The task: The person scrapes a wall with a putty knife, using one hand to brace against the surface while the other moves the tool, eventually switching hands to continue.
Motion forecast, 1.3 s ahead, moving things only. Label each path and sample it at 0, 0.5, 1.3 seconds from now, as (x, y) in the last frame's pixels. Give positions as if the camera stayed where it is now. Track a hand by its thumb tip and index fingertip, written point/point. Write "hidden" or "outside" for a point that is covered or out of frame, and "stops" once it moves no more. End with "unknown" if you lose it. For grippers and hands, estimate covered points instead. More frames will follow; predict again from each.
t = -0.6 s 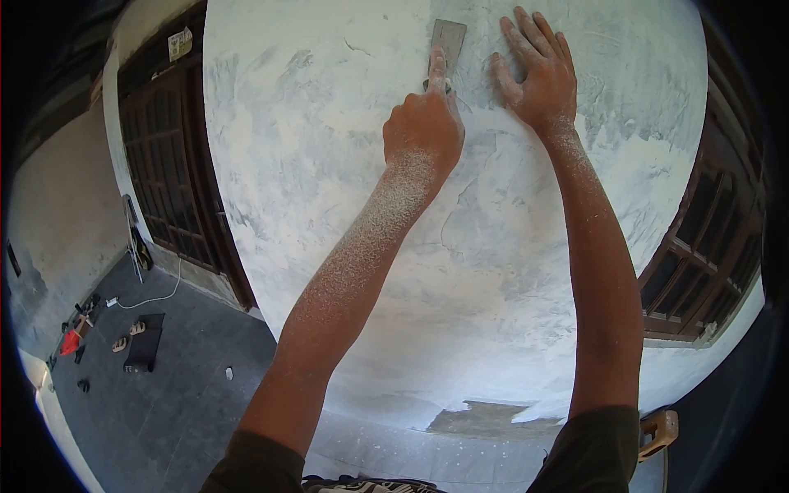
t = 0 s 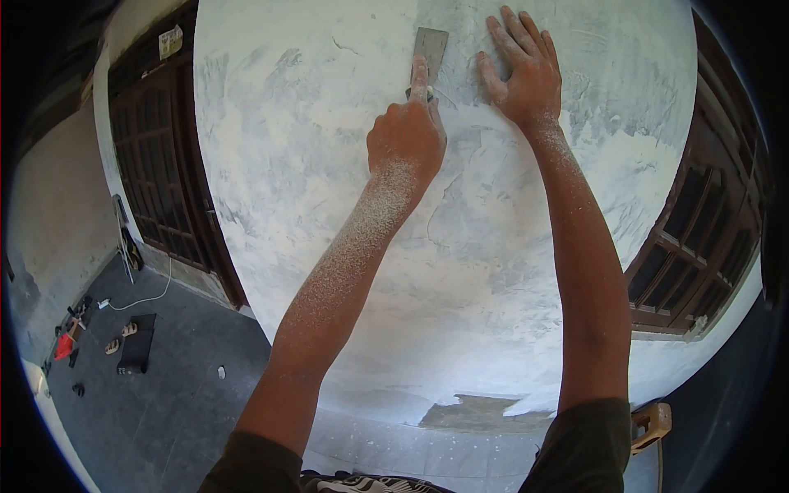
metal putty knife: (425, 68) (420, 95) (431, 68)
left hand: (432, 106)/(411, 64) (426, 127)/(408, 83) (441, 115)/(421, 59)

